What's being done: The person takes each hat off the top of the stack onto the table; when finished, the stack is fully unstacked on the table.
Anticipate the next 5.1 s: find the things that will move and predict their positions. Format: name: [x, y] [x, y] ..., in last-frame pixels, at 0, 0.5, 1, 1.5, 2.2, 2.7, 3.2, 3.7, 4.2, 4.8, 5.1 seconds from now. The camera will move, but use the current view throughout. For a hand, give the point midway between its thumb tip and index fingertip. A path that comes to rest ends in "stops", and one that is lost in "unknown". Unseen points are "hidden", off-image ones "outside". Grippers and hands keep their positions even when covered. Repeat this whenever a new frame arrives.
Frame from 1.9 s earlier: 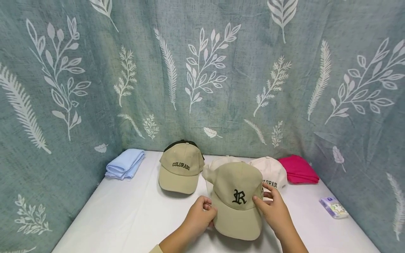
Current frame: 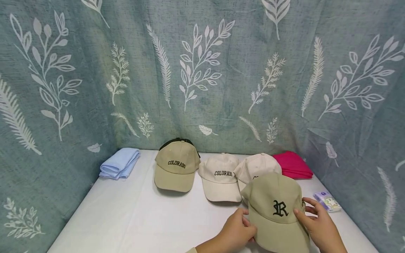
left hand: [255, 217] [258, 220] [259, 222] [259, 225] [258, 226] [252, 223] [236, 207] [223, 199] [204, 189] [183, 184] [172, 183]
right hand: [299, 199] [297, 205] [298, 206] [302, 209] [302, 209] [303, 200] [288, 191] [252, 187] [227, 187] [211, 189] [209, 187]

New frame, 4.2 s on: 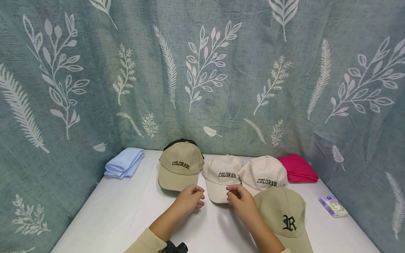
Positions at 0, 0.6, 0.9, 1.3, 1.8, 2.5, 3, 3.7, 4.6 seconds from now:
left hand: [208, 190] [187, 185] [176, 183] [167, 181] stops
right hand: [232, 189] [215, 190] [213, 189] [209, 185] [205, 178] [202, 172] stops

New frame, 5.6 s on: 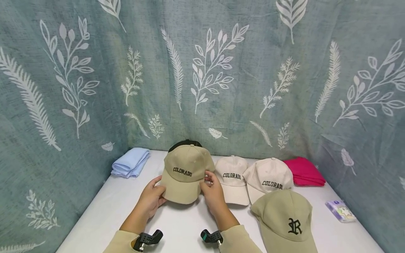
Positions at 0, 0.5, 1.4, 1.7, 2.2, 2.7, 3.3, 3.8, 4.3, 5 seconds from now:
khaki COLORADO cap: [185, 174] [189, 179] [204, 187] [207, 188] [214, 191] [219, 200] [225, 209] [225, 214] [225, 215] [227, 219]
left hand: [171, 180] [174, 183] [186, 190] [190, 191] [196, 193] [202, 201] [209, 214] [210, 218] [206, 211] [206, 208]
right hand: [207, 175] [211, 178] [226, 185] [230, 185] [238, 188] [244, 195] [253, 202] [251, 205] stops

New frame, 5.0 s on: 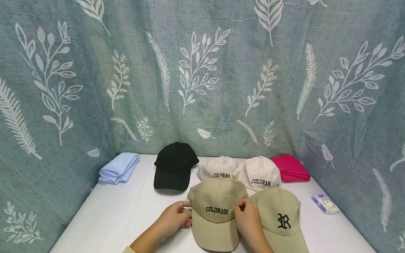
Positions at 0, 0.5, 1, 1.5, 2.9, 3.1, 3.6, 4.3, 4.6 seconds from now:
left hand: [197, 207] [199, 208] [200, 208] [198, 209] [176, 183] [168, 178] [154, 174] stops
right hand: [241, 203] [241, 198] [241, 194] [242, 193] [218, 185] [210, 180] [193, 177] [184, 178] [182, 180]

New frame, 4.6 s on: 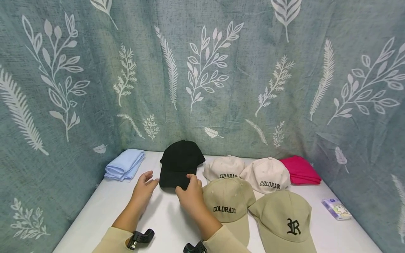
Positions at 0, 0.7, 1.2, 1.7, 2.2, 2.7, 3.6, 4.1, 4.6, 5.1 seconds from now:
plain black cap: [180, 164] [180, 165] [180, 165] [178, 171] [177, 172] [177, 174] [172, 178] [168, 183] [165, 194] [166, 203]
left hand: [162, 174] [169, 176] [169, 177] [161, 178] [163, 179] [164, 180] [164, 182] [157, 187] [155, 190] [155, 197]
right hand: [189, 179] [189, 181] [190, 184] [191, 184] [189, 184] [187, 184] [189, 181] [186, 183] [186, 192] [187, 200]

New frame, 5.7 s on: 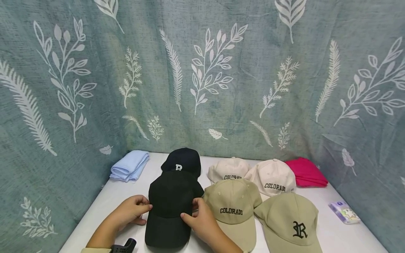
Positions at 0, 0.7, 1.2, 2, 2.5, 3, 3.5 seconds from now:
left hand: [158, 204] [158, 206] [158, 208] [156, 193] [160, 173] [171, 156] [173, 160]
right hand: [192, 206] [192, 209] [193, 210] [199, 194] [199, 171] [198, 160] [196, 162]

